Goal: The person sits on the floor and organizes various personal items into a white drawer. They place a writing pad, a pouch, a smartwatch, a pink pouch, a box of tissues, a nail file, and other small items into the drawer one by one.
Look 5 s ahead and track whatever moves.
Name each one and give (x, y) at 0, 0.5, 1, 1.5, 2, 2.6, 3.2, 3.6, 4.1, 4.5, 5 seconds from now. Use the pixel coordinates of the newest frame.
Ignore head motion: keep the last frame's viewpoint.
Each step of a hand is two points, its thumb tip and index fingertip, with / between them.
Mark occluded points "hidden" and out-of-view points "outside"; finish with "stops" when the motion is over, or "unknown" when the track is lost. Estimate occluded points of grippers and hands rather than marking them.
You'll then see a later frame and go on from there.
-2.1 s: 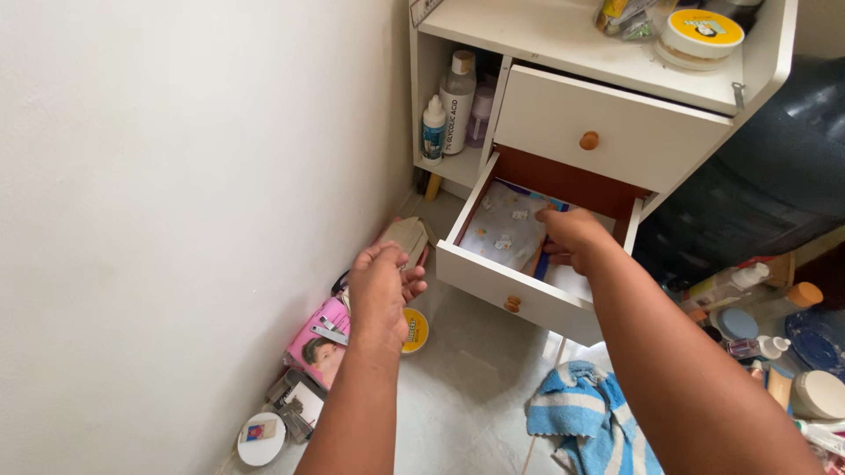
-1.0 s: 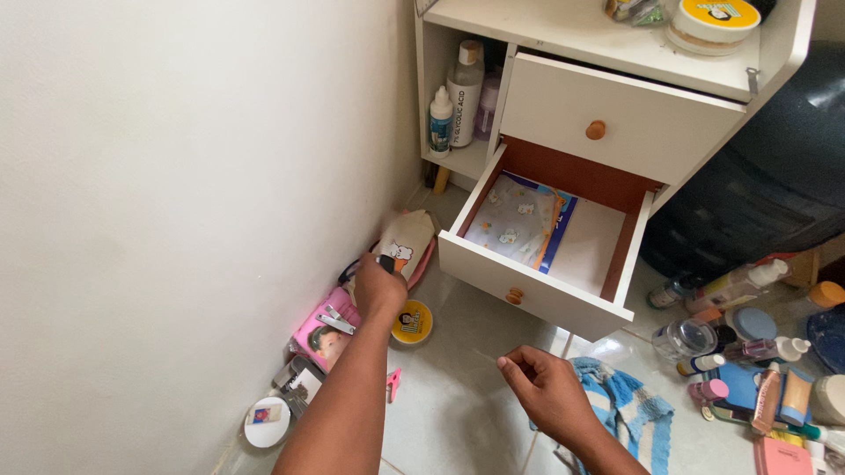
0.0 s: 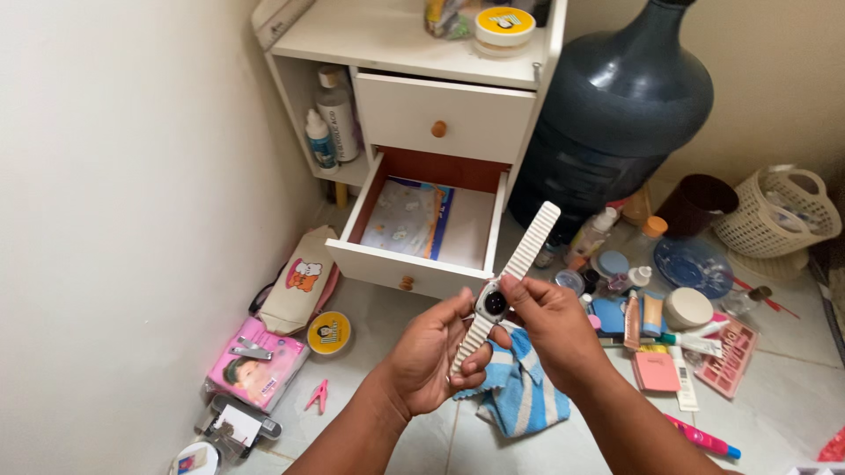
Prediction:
smartwatch with white strap: (494, 303) (593, 284) (683, 276) (699, 252) hidden hidden hidden hidden hidden hidden (640, 235)
left hand: (456, 286)/(496, 311) (507, 314)/(499, 287) (532, 330)/(527, 305) (515, 307)/(512, 294) (525, 313)/(522, 305) (539, 324)/(528, 291) (538, 327)/(548, 287) (538, 326)/(523, 287) (538, 327)/(531, 304) (540, 328)/(527, 306) (536, 321)/(522, 297)
right hand: (506, 282)/(488, 298) (559, 279)/(521, 291) (552, 310)/(541, 306) (564, 308)/(546, 298) (567, 313)/(532, 294) (575, 312)/(539, 293) (574, 315)/(540, 297) (573, 306)/(538, 293) (576, 302)/(538, 295) (578, 303)/(541, 295) (571, 299)/(537, 292)

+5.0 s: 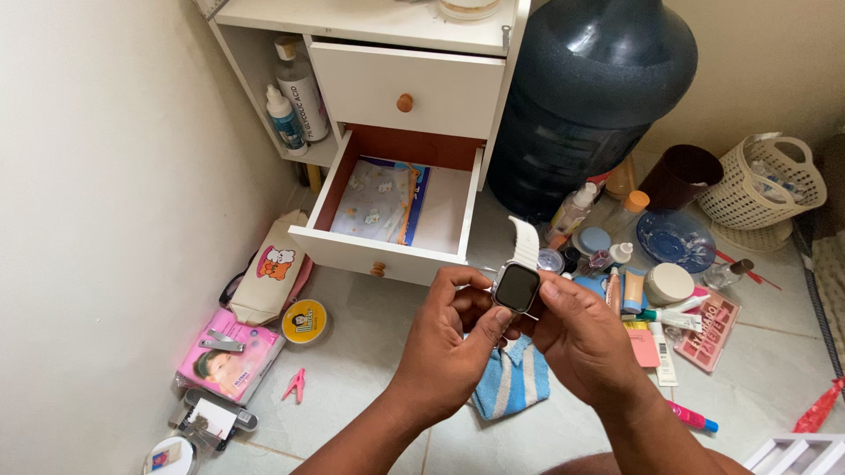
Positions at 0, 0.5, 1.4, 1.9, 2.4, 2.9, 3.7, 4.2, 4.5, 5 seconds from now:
smartwatch with white strap: hidden (523, 307) (464, 299) (466, 322) stops
cream pouch with cartoon print: (272, 268) (272, 268) (272, 268) (274, 258) (286, 268) (346, 303) (288, 284) (198, 202) (341, 216) (395, 198)
left hand: (507, 312)/(494, 286) (475, 311)/(475, 323) (334, 299)/(316, 298) (289, 305)/(242, 274) (285, 280)/(235, 272) (301, 289)/(293, 297) (260, 291)/(254, 287) (161, 235)/(169, 227) (296, 238)/(306, 230) (296, 235)/(307, 238)
right hand: (547, 286)/(511, 279) (530, 296)/(523, 292) (490, 303)/(504, 311) (474, 311)/(488, 322) (468, 313)/(480, 321) (442, 336)/(451, 338) (441, 337)/(448, 337) (401, 297)/(394, 298) (371, 202)/(362, 213) (412, 180)/(412, 191)

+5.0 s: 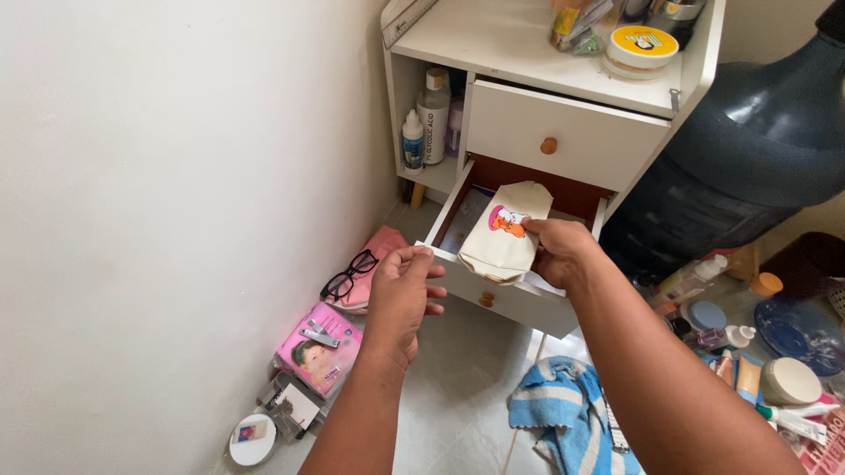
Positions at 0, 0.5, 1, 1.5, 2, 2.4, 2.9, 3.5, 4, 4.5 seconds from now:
cream pouch with cartoon print: (506, 230) (492, 224) (489, 227) (483, 226) (481, 227) (481, 225) (484, 224) (469, 217) stops
left hand: (426, 250)/(430, 254) (428, 256)/(426, 255) (426, 256)/(423, 255) (424, 256)/(423, 255) (423, 256)/(423, 257) (428, 259)/(428, 258) (441, 288)/(432, 250) (340, 247)/(344, 265) (320, 257)/(323, 261) (327, 257)/(328, 261)
right hand: (527, 216)/(521, 225) (494, 220)/(508, 210) (488, 241)/(499, 252) (493, 235)/(509, 247) (496, 238)/(499, 242) (494, 242)/(494, 242) (504, 237)/(503, 240) (402, 209)/(412, 210) (386, 282)/(399, 274) (392, 275)/(395, 283)

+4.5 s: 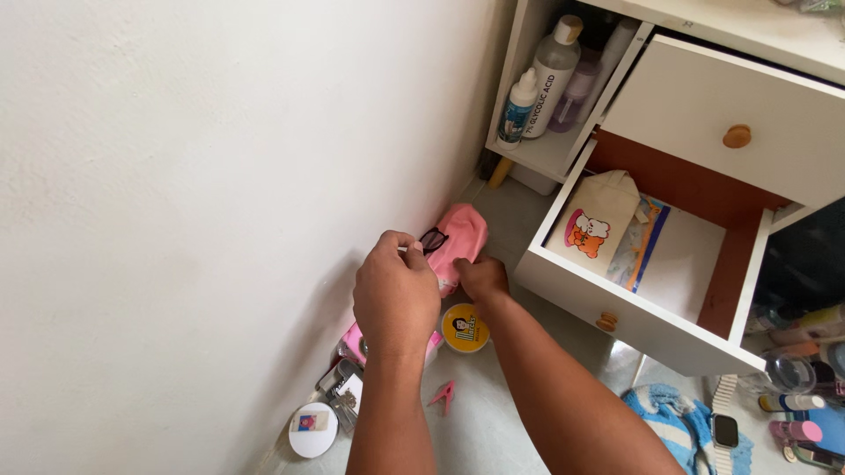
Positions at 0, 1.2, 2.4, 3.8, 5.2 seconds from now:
pink zip pouch: (456, 244) (457, 264) (450, 276) (514, 292) (457, 246)
left hand: (416, 248)/(414, 251) (433, 216)/(426, 253) (432, 229)/(427, 252) (488, 262)/(469, 287) (392, 228)/(420, 239)
right hand: (458, 262)/(458, 270) (500, 247)/(514, 229) (485, 318)/(494, 315) (608, 150)/(576, 196) (555, 348)/(525, 342)

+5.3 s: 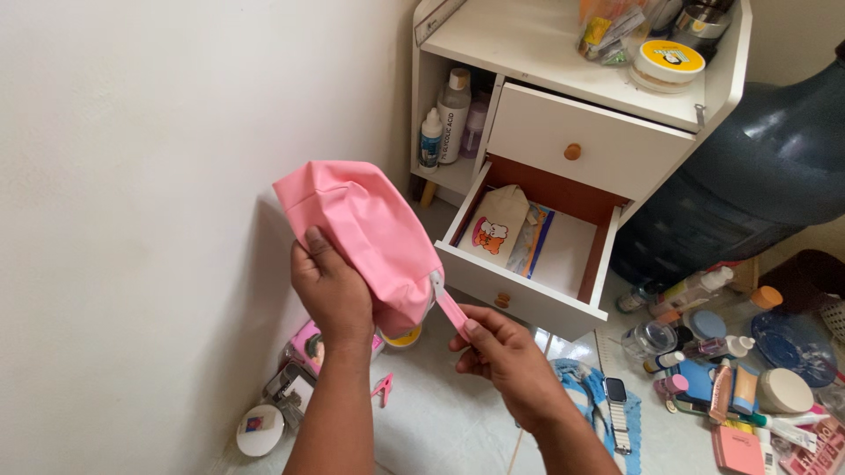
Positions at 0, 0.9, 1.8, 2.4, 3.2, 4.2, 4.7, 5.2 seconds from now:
pink zip pouch: (366, 239) (428, 253) (477, 237) (539, 314) (508, 225) (493, 221) (492, 217) (495, 211)
left hand: (311, 227)/(339, 236) (384, 227)/(409, 218) (482, 285)/(481, 263) (498, 298)/(504, 284) (456, 253)/(441, 227) (453, 254)/(430, 227) (460, 258)/(434, 228) (466, 264)/(442, 230)
right hand: (470, 323)/(452, 315) (476, 289)/(453, 281) (497, 267)/(494, 256) (554, 274)/(518, 266) (541, 222)/(540, 233) (486, 236)/(540, 199) (467, 250)/(518, 209) (504, 220)/(520, 228)

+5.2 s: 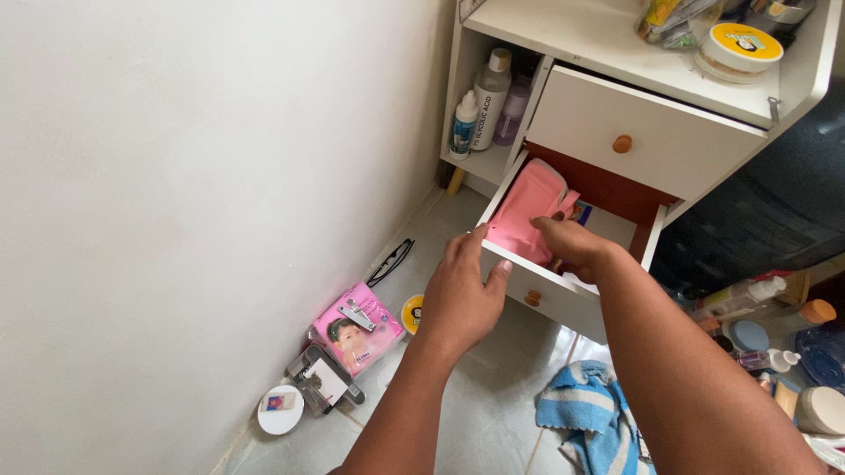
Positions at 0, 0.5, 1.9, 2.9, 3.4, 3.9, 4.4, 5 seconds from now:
pink zip pouch: (531, 210) (517, 223) stops
pink tissue pack: (357, 329) (357, 329) (357, 329) (381, 324) (397, 285) (567, 210) (552, 194) (557, 194)
silver nail clipper: (357, 315) (357, 315) (399, 336) (413, 349) (422, 358) stops
left hand: (504, 263)/(480, 225) (443, 226)/(433, 216) (488, 241)/(479, 257) (365, 251)/(360, 246) (365, 218)/(361, 225) (424, 211)/(416, 219) (442, 216)/(430, 222) (401, 214)/(397, 214)
right hand: (537, 220)/(551, 229) (551, 185)/(553, 180) (395, 354)/(401, 356) (372, 334)/(399, 313) (404, 296)/(420, 294) (591, 213)/(593, 224) (566, 197)/(593, 213) (582, 197)/(585, 221)

